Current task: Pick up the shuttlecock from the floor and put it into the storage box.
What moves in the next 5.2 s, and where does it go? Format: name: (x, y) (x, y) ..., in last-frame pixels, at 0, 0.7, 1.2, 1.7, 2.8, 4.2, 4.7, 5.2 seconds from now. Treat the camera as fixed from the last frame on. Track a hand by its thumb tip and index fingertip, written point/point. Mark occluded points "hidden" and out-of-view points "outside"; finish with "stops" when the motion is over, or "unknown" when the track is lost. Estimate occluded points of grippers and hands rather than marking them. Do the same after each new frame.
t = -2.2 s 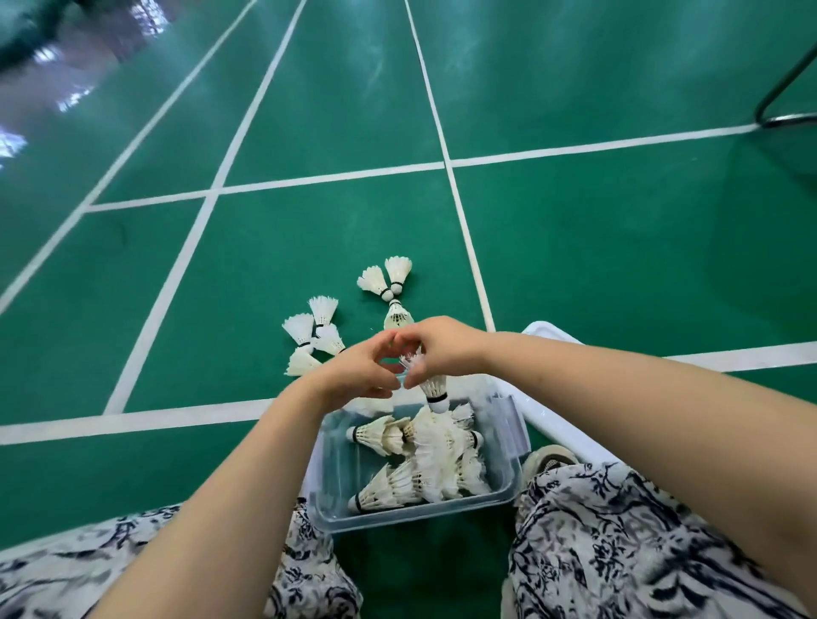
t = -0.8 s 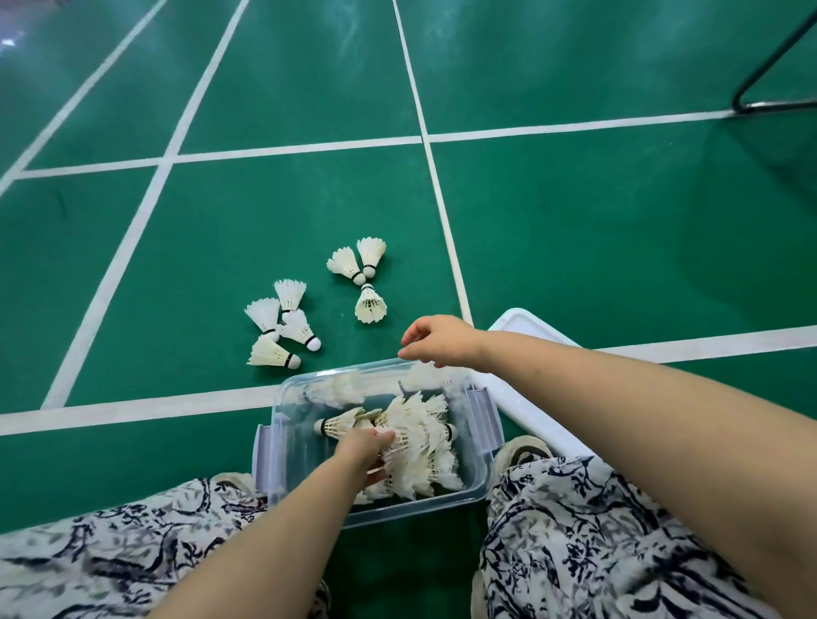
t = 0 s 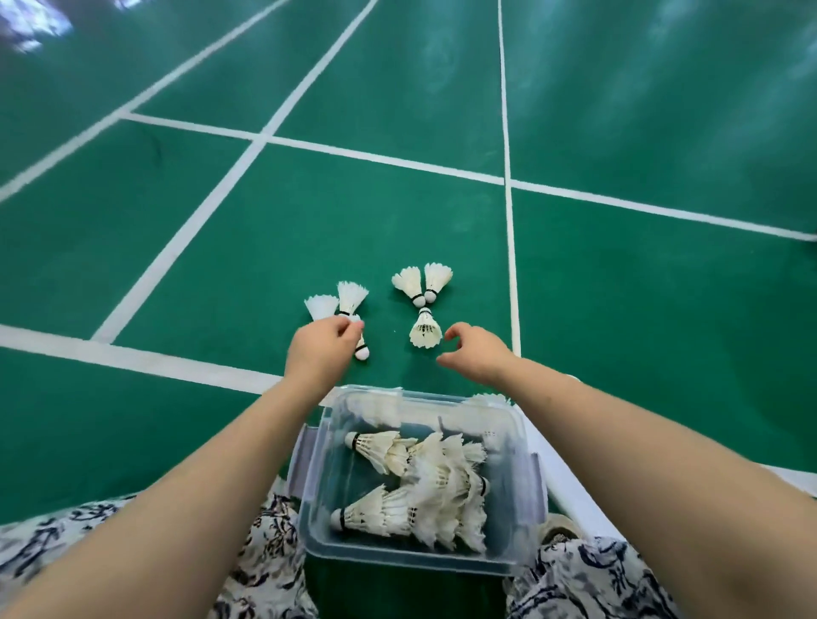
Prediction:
white feather shuttlecock: (425, 328) (421, 315) (343, 326) (376, 299) (480, 379) (371, 446) (389, 468) (368, 471)
white feather shuttlecock: (321, 351) (321, 351) (322, 349) (312, 401) stops
white feather shuttlecock: (359, 345) (359, 345) (359, 345) (375, 338) (405, 475) hidden hidden hidden
left hand: (356, 317)/(348, 347) (320, 334)/(325, 343) (307, 336)/(314, 343) (361, 340)/(348, 311) (408, 478)/(404, 475) (341, 454)/(340, 411) (364, 482)/(387, 488) (345, 430)/(366, 473)
right hand: (439, 356)/(446, 337) (399, 334)/(406, 328) (352, 322)/(341, 312) (377, 313)/(370, 317) (478, 397)/(477, 342) (408, 391)/(415, 405) (435, 399)/(438, 413) (429, 400)/(434, 415)

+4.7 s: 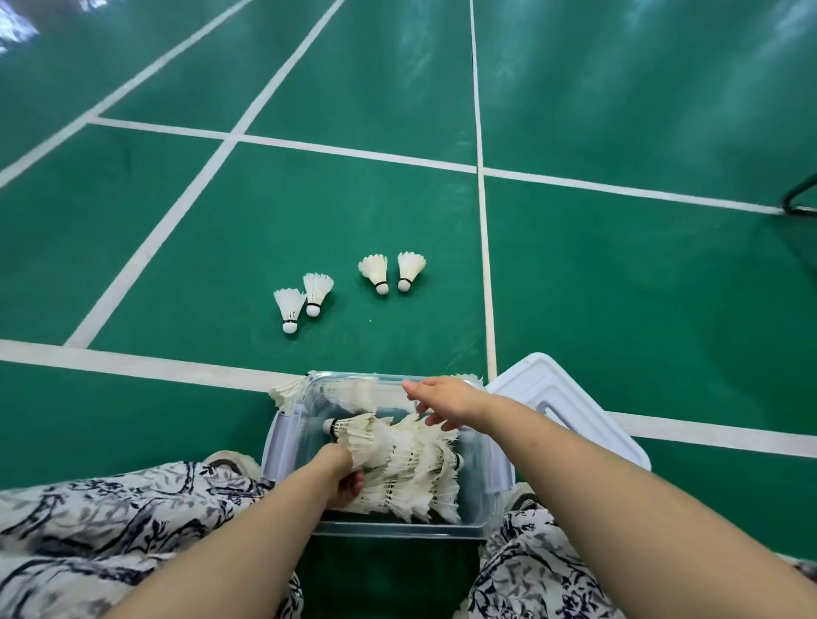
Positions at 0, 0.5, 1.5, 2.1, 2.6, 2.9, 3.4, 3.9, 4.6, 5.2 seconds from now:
white feather shuttlecock: (364, 449) (344, 453) (344, 453) hidden hidden hidden hidden hidden hidden hidden
white feather shuttlecock: (290, 308) (290, 308) (290, 308) (293, 322) (309, 332) (322, 336) hidden hidden hidden hidden
white feather shuttlecock: (317, 292) (317, 292) (317, 292) (322, 291) (340, 304) (353, 311) (345, 350) (324, 377) (325, 392) (337, 400)
white feather shuttlecock: (375, 272) (375, 272) (375, 272) (375, 272) (370, 294) (371, 304) (371, 330) (346, 353) (350, 369) (398, 412)
white feather shuttlecock: (408, 269) (408, 269) (408, 269) (415, 263) (395, 307) (400, 318) (418, 338) (382, 435) hidden hidden
left hand: (341, 464)/(362, 468) (318, 415)/(343, 456) (299, 290)/(295, 294) (326, 296)/(310, 289) (345, 293)/(330, 301) (357, 298)/(348, 283) (336, 328)/(343, 331) (321, 351)/(323, 356) (318, 365)/(324, 367) (324, 376)/(329, 371)
right hand: (402, 378)/(408, 393) (394, 380)/(404, 395) (389, 292)/(396, 286) (365, 277)/(376, 255) (376, 282)/(382, 283) (376, 289)/(381, 293) (425, 316)/(422, 304) (380, 414)/(370, 416) (346, 400)/(379, 377) (397, 410)/(399, 423)

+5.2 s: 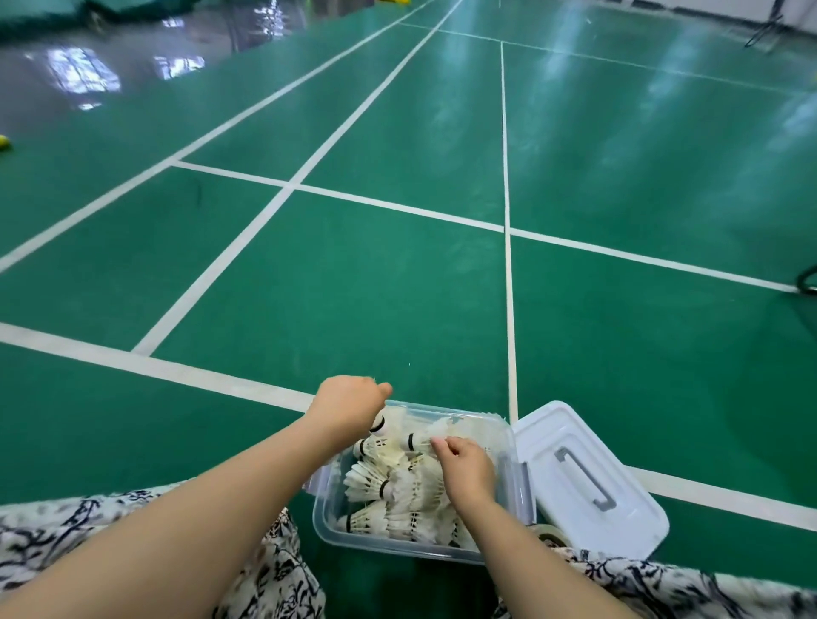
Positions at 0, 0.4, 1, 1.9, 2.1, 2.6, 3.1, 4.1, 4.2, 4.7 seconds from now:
white feather shuttlecock: hidden hidden hidden hidden hidden hidden (412, 439) (425, 443) (426, 443) (434, 440)
white feather shuttlecock: (380, 419) (383, 420) (405, 431) (445, 437) (449, 451) (409, 448) hidden hidden hidden hidden
white feather shuttlecock: (430, 438) (397, 449) hidden hidden hidden hidden hidden hidden hidden hidden
left hand: (370, 396)/(374, 393) (370, 400)/(377, 395) (380, 404)/(397, 396) (407, 400)/(435, 377) (390, 389)/(418, 362) (402, 402)/(408, 379) (404, 427)/(424, 404) (405, 457)/(418, 446) (405, 464)/(423, 450) (417, 379)/(420, 389)
right hand: (430, 435)/(429, 449) (403, 454)/(403, 467) (398, 443)/(419, 416) (454, 421)/(460, 437) (464, 431)/(461, 451) (416, 446)/(409, 451) (406, 438)/(408, 410) (434, 450)/(431, 462) (434, 455)/(432, 468) (469, 402)/(459, 400)

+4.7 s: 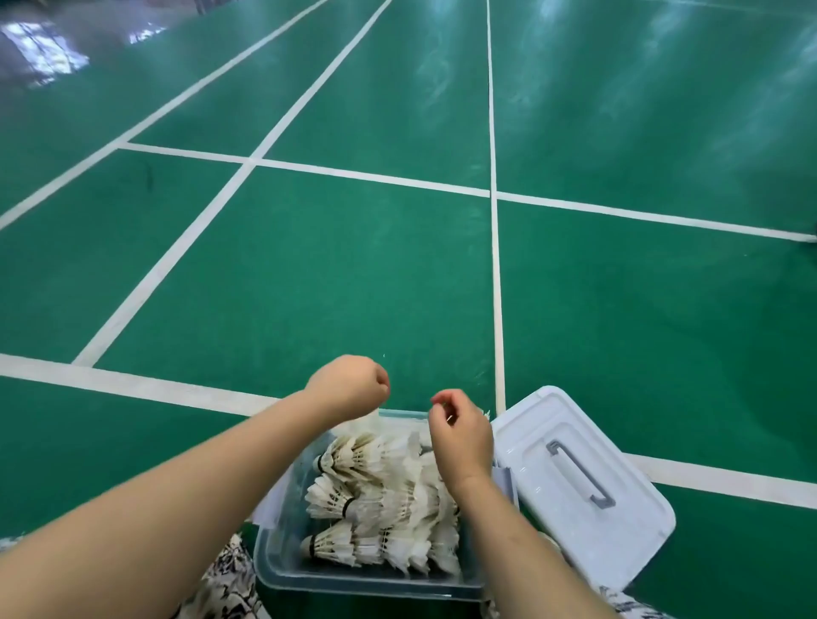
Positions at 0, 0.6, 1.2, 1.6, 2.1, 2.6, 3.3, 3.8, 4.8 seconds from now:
white feather shuttlecock: hidden (365, 415) (365, 415) (365, 417) (368, 397) (383, 371) (412, 417) (348, 412) (368, 418)
white feather shuttlecock: hidden (437, 431) (431, 420) (429, 405) (425, 399) stops
white feather shuttlecock: hidden hidden (463, 417) (463, 417) (462, 417) (482, 395) (416, 362) (444, 412) (423, 456)
left hand: (376, 384)/(383, 393) (380, 372)/(373, 374) (393, 395)/(388, 402) (391, 400)/(374, 416) (379, 366)/(366, 382) (384, 339)/(370, 362) (432, 399)/(383, 397) (358, 432)/(313, 436) (374, 440)/(330, 446)
right hand: (438, 407)/(427, 405) (445, 409)/(454, 398) (435, 408)/(435, 404) (440, 391)/(437, 391) (441, 417)/(456, 400) (470, 356)/(483, 358) (442, 294)/(446, 308) (476, 377)/(478, 360) (438, 453)/(440, 434)

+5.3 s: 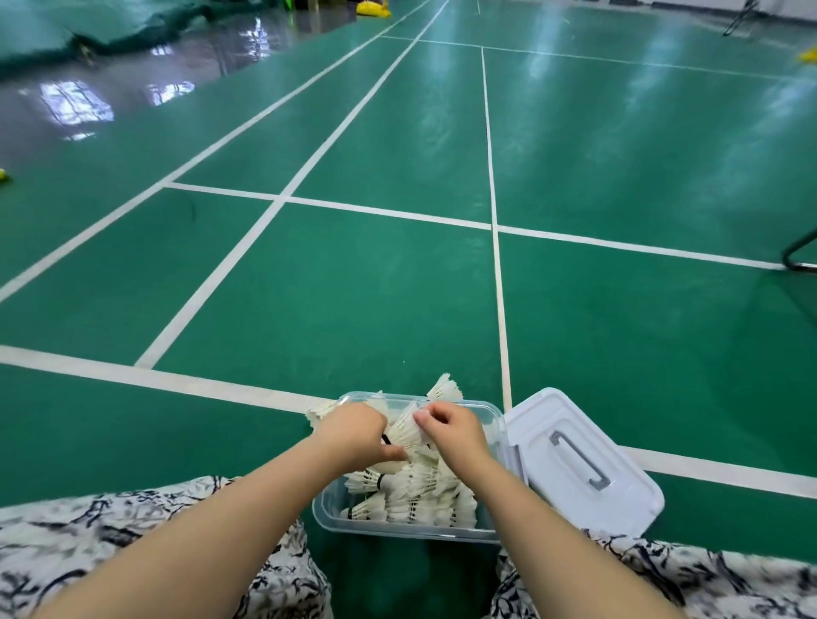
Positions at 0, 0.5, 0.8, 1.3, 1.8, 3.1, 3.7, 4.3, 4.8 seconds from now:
white feather shuttlecock: (405, 430) (370, 503) (366, 505) (368, 503) hidden hidden hidden hidden hidden
white feather shuttlecock: (443, 391) (443, 391) (443, 391) (443, 391) (443, 391) (443, 391) (438, 393) (394, 400) (383, 397)
left hand: (408, 450)/(368, 445) (392, 406)/(351, 430) (385, 417)/(350, 436) (384, 425)/(367, 439) (392, 440)/(388, 447) (396, 397)/(404, 404) (359, 385)/(343, 376) (366, 412)/(368, 396) (370, 409)/(370, 392)
right hand: (414, 414)/(421, 432) (382, 509)/(390, 513) (381, 512)/(383, 529) (393, 466)/(405, 444) (401, 489)/(412, 489) (416, 414)/(415, 425) (442, 376)/(447, 372) (392, 390)/(384, 387) (391, 389)/(384, 385)

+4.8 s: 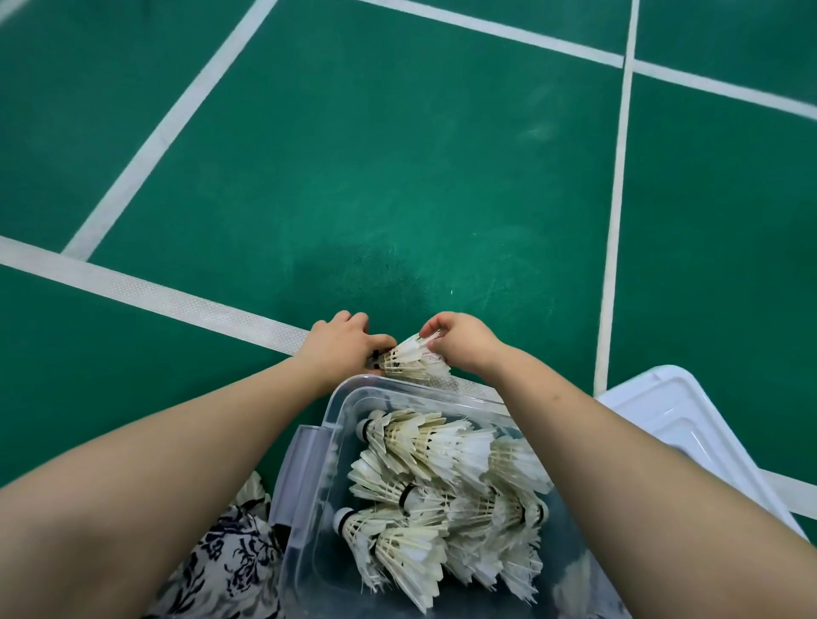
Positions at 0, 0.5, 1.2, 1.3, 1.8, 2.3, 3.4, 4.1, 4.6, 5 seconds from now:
white feather shuttlecock: hidden hidden hidden hidden hidden hidden (384, 593) outside outside outside
white feather shuttlecock: (398, 361) (387, 325) (406, 381) (396, 435) (417, 561) (439, 571) (485, 592) hidden hidden hidden
white feather shuttlecock: (416, 351) (436, 325) (551, 421) (518, 480) (520, 503) stops
left hand: (395, 369)/(398, 337) (376, 339)/(379, 307) (379, 400)/(373, 343) (373, 446)/(365, 384) (397, 550)/(401, 473) (418, 557)/(419, 484) (361, 497)/(404, 460) (454, 528)/(491, 491) (510, 561)/(519, 517) (461, 533)/(440, 521)
right hand: (431, 344)/(421, 338) (453, 314)/(437, 302) (605, 453)/(599, 455) (571, 503)/(551, 495) (467, 597)/(431, 575) (446, 572)/(484, 494) (512, 533)/(522, 609) (497, 555)/(483, 495) (489, 582)/(519, 599) (548, 543)/(544, 543)

